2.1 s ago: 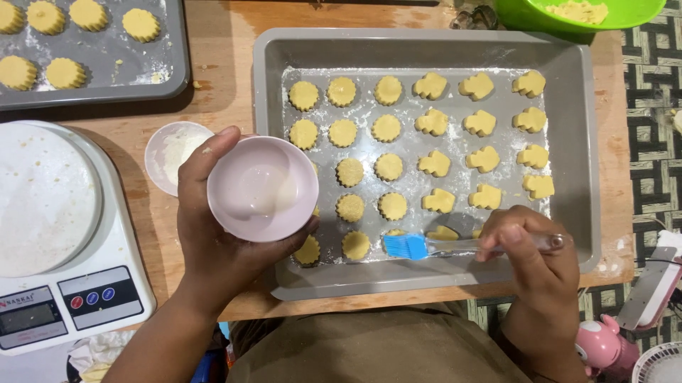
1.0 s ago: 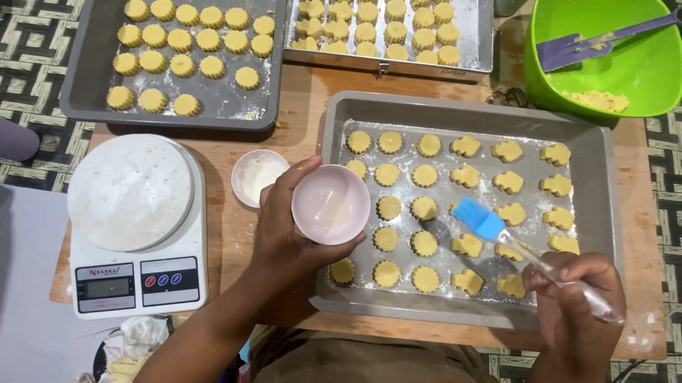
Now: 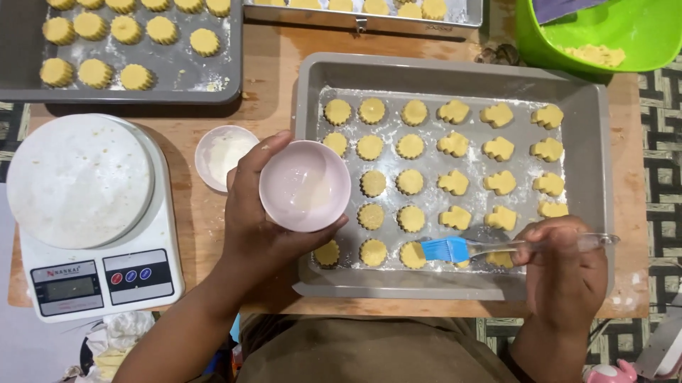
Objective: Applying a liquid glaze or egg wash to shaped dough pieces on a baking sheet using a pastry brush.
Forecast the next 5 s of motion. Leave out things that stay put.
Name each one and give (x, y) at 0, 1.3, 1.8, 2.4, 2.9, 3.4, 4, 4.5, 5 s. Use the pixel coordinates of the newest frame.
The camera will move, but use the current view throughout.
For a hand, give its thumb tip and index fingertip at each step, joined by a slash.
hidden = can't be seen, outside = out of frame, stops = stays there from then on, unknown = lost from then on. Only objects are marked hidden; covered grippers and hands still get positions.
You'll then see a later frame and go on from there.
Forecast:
small pink bowl of glaze: (305, 186) (306, 188) (307, 188) (331, 208) (350, 229) (350, 227) (334, 202) stops
blue pastry brush with clear handle: (516, 246) (517, 250) (510, 247) (521, 248) (420, 246) (407, 253) (502, 249) (489, 255) (509, 254)
left hand: (342, 226)/(282, 140) (342, 228)/(284, 142) (343, 228)/(285, 143) (351, 246)/(323, 168) (360, 267)/(355, 185) (358, 268)/(353, 183) (354, 243)/(326, 163) (355, 243)/(325, 159) (351, 241)/(320, 157)
right hand: (563, 232)/(534, 240) (559, 239)/(537, 248) (546, 236)/(524, 245) (583, 273)/(560, 256) (452, 258)/(436, 246) (432, 269)/(415, 258) (543, 233)/(523, 242) (521, 241)/(500, 250) (549, 243)/(523, 248)

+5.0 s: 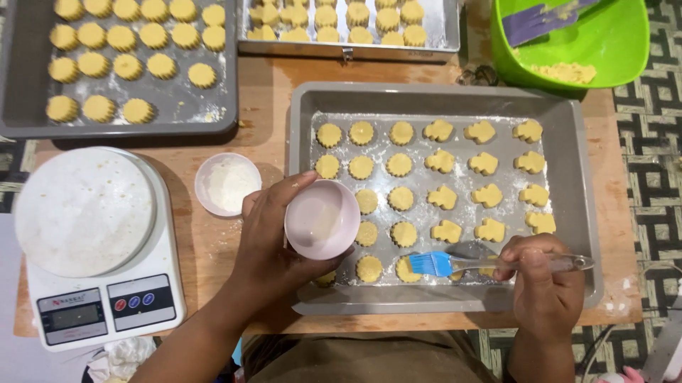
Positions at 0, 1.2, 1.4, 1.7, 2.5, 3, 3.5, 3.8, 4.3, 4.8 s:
small pink bowl of glaze: (322, 219) (316, 223) (315, 221) (319, 222) (306, 221) (299, 214) (304, 220) stops
blue pastry brush with clear handle: (498, 264) (496, 258) (496, 261) (499, 264) (506, 272) (506, 266) (496, 261) (475, 268) (492, 263) (493, 266)
left hand: (344, 258)/(311, 179) (344, 260)/(301, 179) (343, 257)/(300, 177) (346, 258)/(306, 178) (338, 256)/(291, 176) (331, 251)/(278, 172) (340, 253)/(282, 182) (340, 251)/(283, 182) stops
right hand: (533, 251)/(511, 258) (533, 246)/(513, 254) (532, 248)/(511, 255) (535, 252)/(511, 260) (539, 265)/(514, 271) (549, 266)/(520, 263) (528, 249)/(505, 259) (504, 255)/(485, 265) (514, 250)/(496, 261) (520, 253)/(503, 267)

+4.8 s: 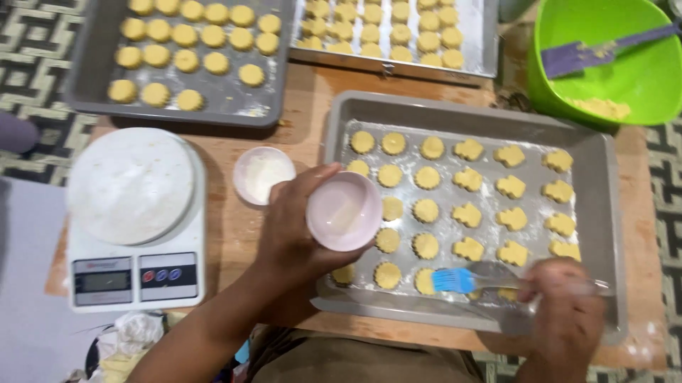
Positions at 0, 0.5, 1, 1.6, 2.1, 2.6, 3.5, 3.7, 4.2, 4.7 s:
small pink bowl of glaze: (344, 212) (348, 210) (351, 214) (378, 250) (376, 251) (377, 250) (355, 214) stops
blue pastry brush with clear handle: (518, 283) (514, 289) (533, 284) (459, 284) (464, 279) (471, 277) (517, 250) (506, 255) (513, 252) (525, 247)
left hand: (369, 249)/(332, 169) (370, 249)/(337, 166) (374, 254)/(341, 173) (381, 284)/(383, 212) (381, 284)/(384, 213) (383, 281)/(385, 213) (372, 251)/(347, 175) stops
right hand: (548, 273)/(529, 285) (544, 276)/(525, 290) (578, 273)/(557, 282) (491, 309)/(471, 288) (495, 298)/(478, 281) (505, 295)/(489, 280) (545, 254)/(527, 249) (531, 262)/(512, 255) (537, 255)/(519, 251) (548, 242)/(531, 248)

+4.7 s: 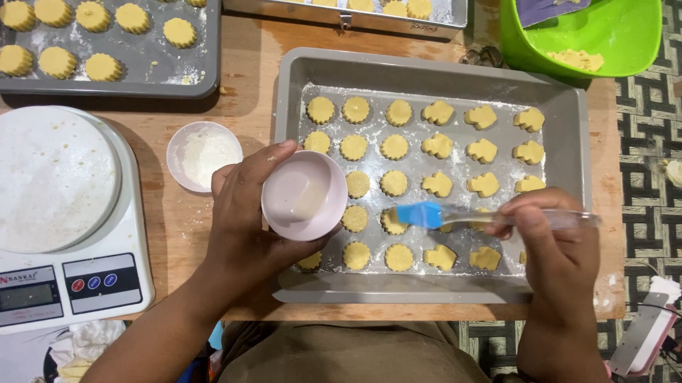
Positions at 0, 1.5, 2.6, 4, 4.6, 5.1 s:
blue pastry brush with clear handle: (493, 217) (493, 209) (478, 224) (498, 211) (488, 210) (468, 224)
right hand: (517, 210)/(500, 218) (515, 207)/(498, 207) (506, 224)/(489, 224) (518, 199)/(499, 209) (508, 199)/(489, 207) (492, 218)/(473, 231)

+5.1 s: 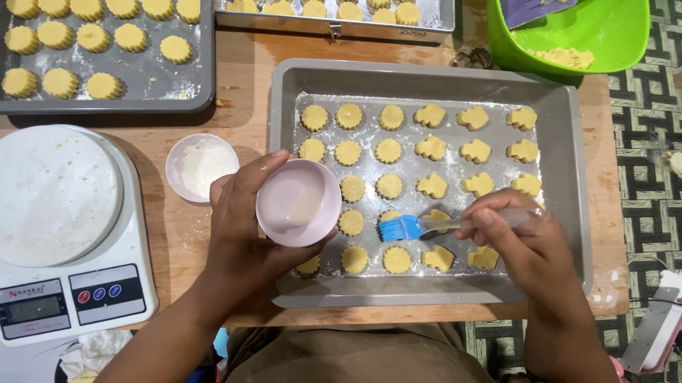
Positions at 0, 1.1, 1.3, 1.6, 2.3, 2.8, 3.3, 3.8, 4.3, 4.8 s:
blue pastry brush with clear handle: (461, 223) (493, 210) (469, 221) (482, 212) (490, 210) (463, 224) (466, 222) (467, 227) (496, 211) (481, 211)
right hand: (484, 216)/(467, 230) (515, 197)/(500, 204) (491, 216)/(473, 219) (499, 198)/(483, 207) (508, 197)/(488, 211) (486, 216)/(466, 222) (490, 218)/(470, 220) (490, 219)/(474, 226) (516, 195)/(502, 206) (499, 199)/(482, 207)

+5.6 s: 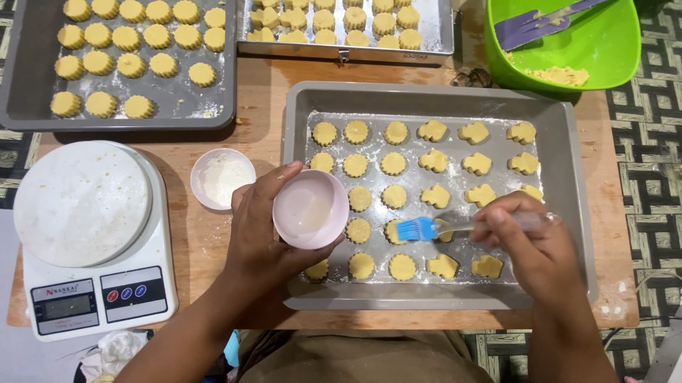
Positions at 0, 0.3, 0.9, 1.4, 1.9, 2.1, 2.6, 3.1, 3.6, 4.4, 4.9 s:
small pink bowl of glaze: (311, 210) (311, 209) (310, 210) (313, 211) (333, 235) (334, 234) (340, 237) (346, 238) stops
blue pastry brush with clear handle: (476, 224) (485, 225) (502, 221) (509, 214) (453, 268) (444, 270) (439, 267) (427, 258) (440, 266) (438, 267) (437, 256)
left hand: (340, 245)/(291, 170) (338, 245)/(294, 170) (339, 244)/(294, 170) (340, 247)/(300, 172) (350, 271)/(331, 191) (350, 275)/(333, 189) (352, 275)/(342, 195) (355, 273)/(349, 197) stops
right hand: (495, 216)/(477, 226) (506, 218)/(490, 225) (532, 203)/(510, 215) (555, 232)/(545, 219) (486, 308)/(491, 287) (473, 309)/(472, 287) (464, 298)/(457, 278) (450, 292)/(443, 271) (465, 288)/(453, 271) (463, 288)/(450, 272) (472, 286)/(458, 263)

